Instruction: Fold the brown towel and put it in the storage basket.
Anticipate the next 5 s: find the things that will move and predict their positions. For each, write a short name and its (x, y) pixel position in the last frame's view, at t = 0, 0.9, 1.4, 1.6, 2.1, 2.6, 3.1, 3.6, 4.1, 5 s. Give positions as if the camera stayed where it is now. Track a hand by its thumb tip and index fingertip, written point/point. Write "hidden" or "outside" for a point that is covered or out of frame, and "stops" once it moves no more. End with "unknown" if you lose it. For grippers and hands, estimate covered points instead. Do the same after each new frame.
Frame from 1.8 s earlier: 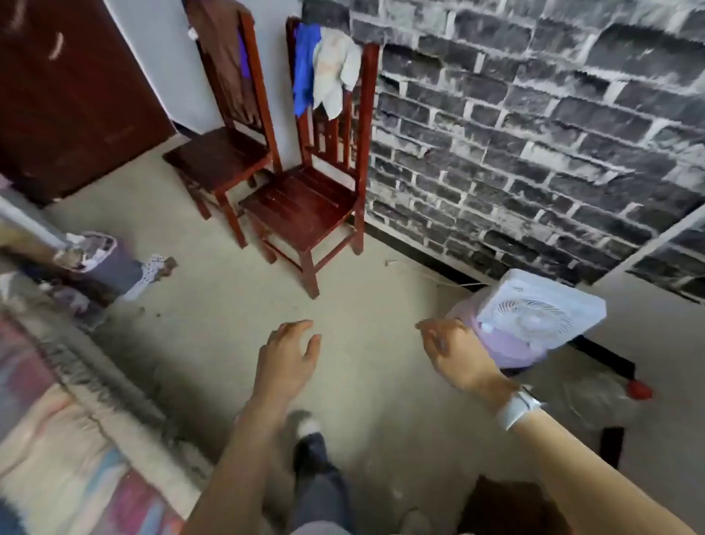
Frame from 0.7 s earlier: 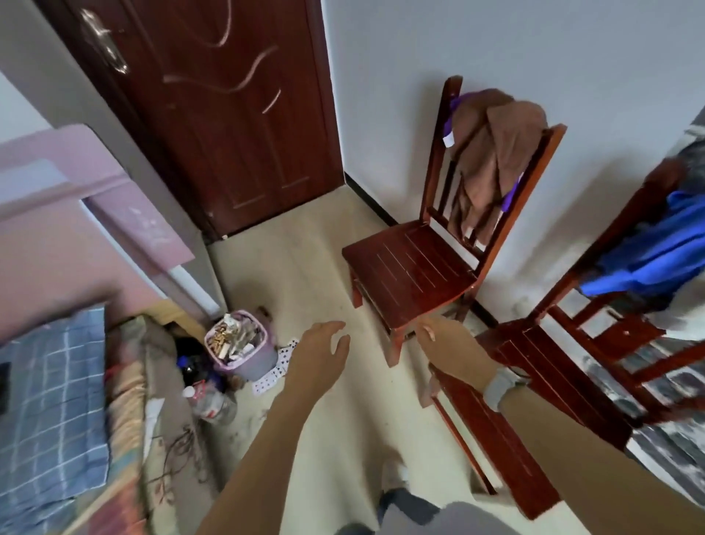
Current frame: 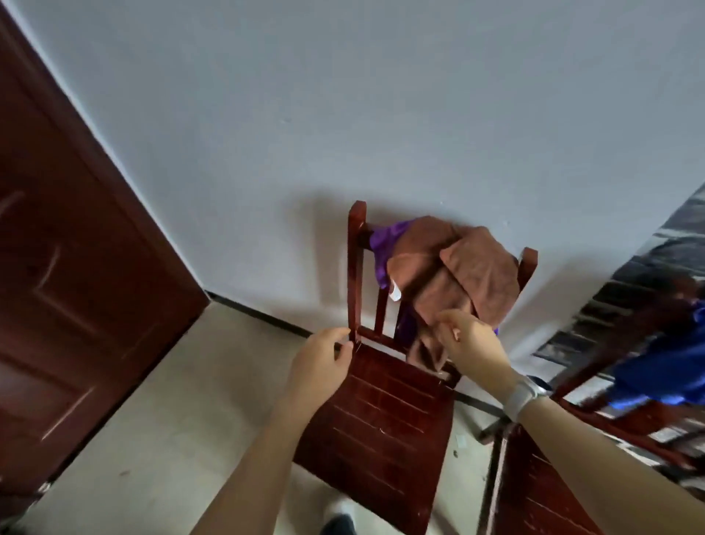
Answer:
brown towel: (468, 281) (507, 268) (490, 391) (511, 362) (527, 378) (455, 391) (434, 411) (411, 434) (425, 438) (371, 499)
left hand: (348, 339)/(349, 327) (426, 237)/(437, 220) (432, 241)/(436, 222) (458, 261)/(466, 254) (523, 339)/(512, 348) (484, 332)/(492, 327) (404, 380)/(400, 333) (387, 361)/(397, 367) (365, 419)/(376, 363) (296, 455)/(296, 451)
right hand: (443, 327)/(437, 319) (638, 202)/(626, 199) (481, 305)/(480, 313) (539, 262)/(526, 263) (623, 343)/(654, 342) (471, 433)/(468, 426) (514, 402)/(506, 397) (534, 470)/(533, 476) (541, 472)/(530, 457) outside

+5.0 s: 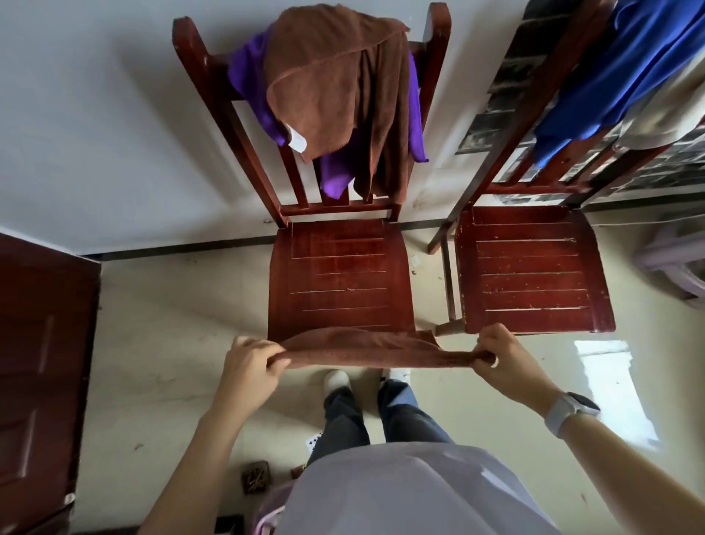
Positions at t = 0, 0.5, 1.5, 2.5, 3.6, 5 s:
brown towel: (369, 350) (326, 325) (339, 277) (344, 283) (345, 283) (345, 301)
left hand: (284, 361)/(282, 357) (241, 282)/(244, 278) (284, 328)/(276, 329) (286, 327)/(285, 328) (292, 345)/(291, 346) (252, 301)/(251, 293)
right hand: (476, 362)/(473, 360) (429, 291)/(431, 289) (395, 320)/(404, 319) (411, 311)/(411, 316) (416, 319)/(416, 328) (454, 288)/(448, 279)

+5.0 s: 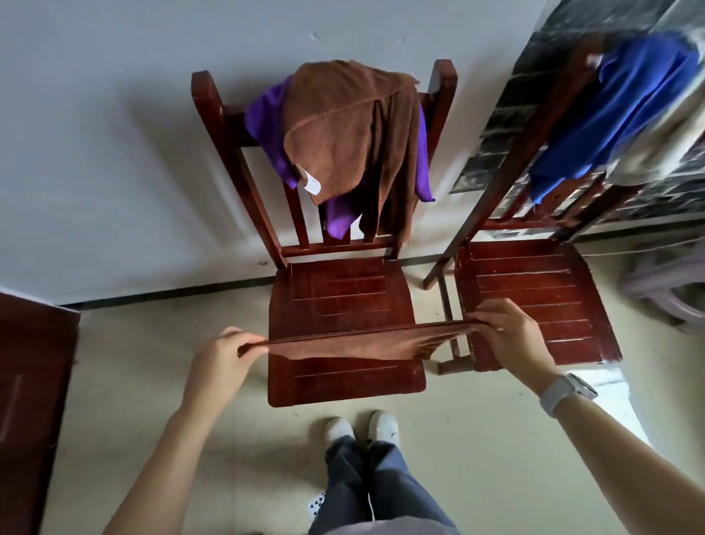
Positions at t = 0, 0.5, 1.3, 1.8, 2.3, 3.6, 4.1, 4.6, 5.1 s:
brown towel: (363, 344) (359, 404) (345, 344) (346, 321) (347, 333) (349, 346) (346, 346) (352, 349) (352, 349)
left hand: (264, 349)/(263, 340) (261, 421)/(257, 422) (274, 312)/(269, 309) (274, 285)/(275, 281) (275, 337)/(274, 333) (284, 375)/(285, 375) (310, 350)/(307, 336) (334, 348)/(320, 323) (337, 353)/(324, 328)
right hand: (475, 325)/(468, 316) (473, 408)/(474, 408) (430, 299)/(425, 295) (416, 273)/(417, 271) (417, 330)/(416, 320) (413, 376)/(415, 377) (366, 357)/(363, 345) (375, 336)/(374, 314) (418, 339)/(424, 335)

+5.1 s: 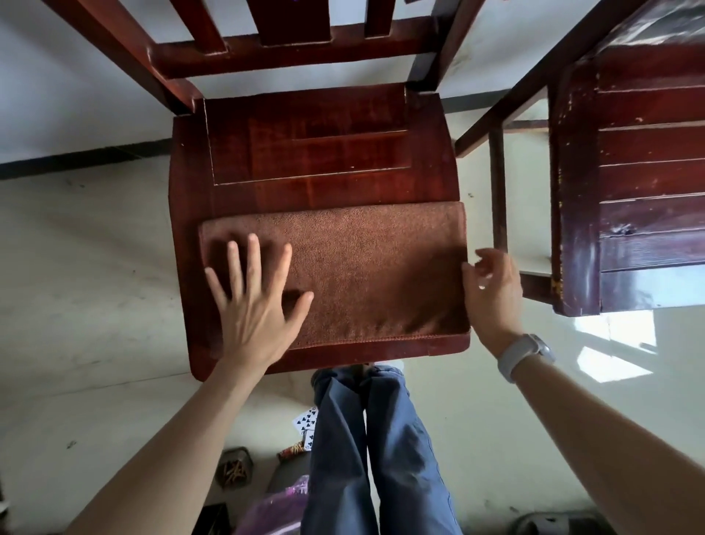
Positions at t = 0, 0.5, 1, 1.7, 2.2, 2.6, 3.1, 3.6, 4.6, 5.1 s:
brown towel: (342, 276) (340, 277) (300, 279) (293, 278) (282, 285) (279, 281) (276, 280) (302, 253) (315, 241) (313, 241)
left hand: (311, 292)/(284, 243) (319, 318)/(289, 272) (251, 314)/(256, 300) (220, 315)/(217, 305) (206, 338)/(217, 335) (203, 318)/(209, 324) (221, 285)/(204, 246) (277, 287)/(258, 242) (255, 218)/(238, 193) (255, 195)/(243, 189)
right hand: (467, 263)/(477, 253) (453, 278)/(455, 290) (335, 253)/(339, 220) (243, 211)/(248, 209) (214, 221)/(222, 205) (267, 281)/(250, 248) (300, 287)/(310, 249) (350, 247)/(364, 221) (372, 253)/(384, 237) (364, 254)/(352, 263)

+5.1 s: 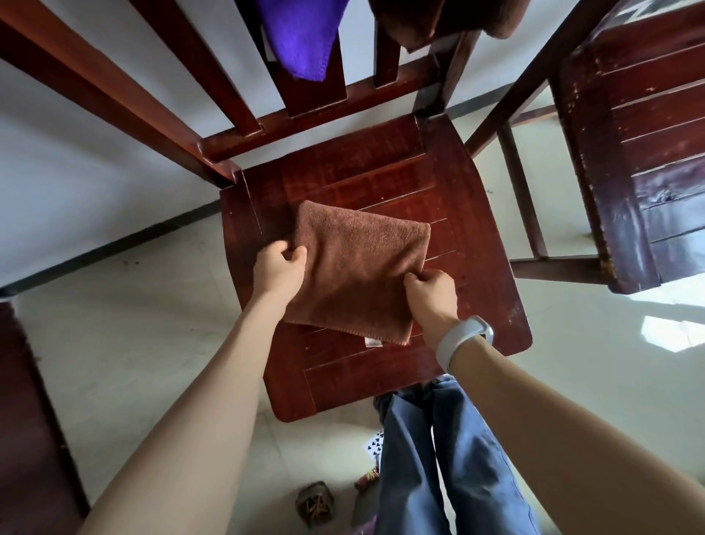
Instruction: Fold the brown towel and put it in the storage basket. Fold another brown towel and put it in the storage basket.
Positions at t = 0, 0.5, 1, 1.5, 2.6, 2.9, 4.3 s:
brown towel: (356, 271) (451, 329) outside hidden hidden hidden outside
left hand: (301, 243)/(287, 239) (368, 292)/(349, 273) outside unknown
right hand: (410, 275)/(400, 285) (533, 321)/(517, 296) outside unknown

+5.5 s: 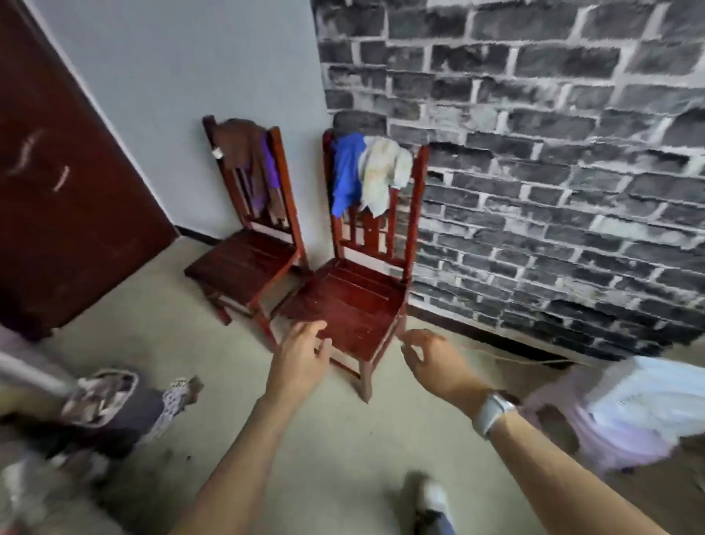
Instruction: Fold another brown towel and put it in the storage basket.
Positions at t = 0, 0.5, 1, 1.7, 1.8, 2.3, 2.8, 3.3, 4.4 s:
brown towel: (242, 152) (242, 152) (242, 152) (241, 146) (243, 146) (239, 138) (215, 164) (227, 193) (226, 174)
left hand: (325, 339)/(322, 325) (177, 229)/(175, 223) (137, 177)/(138, 174) (206, 128)/(211, 121) (214, 126)/(219, 117) (223, 126)/(229, 122) (211, 140)/(224, 133) (228, 152)/(236, 158) (212, 148)/(218, 142)
right hand: (405, 343)/(395, 339) (229, 222)/(226, 226) (189, 175)/(188, 179) (239, 132)/(245, 120) (241, 125)/(248, 122) (235, 118)/(236, 122) (219, 127)/(217, 131) (227, 173)/(233, 179) (238, 127)/(240, 138)

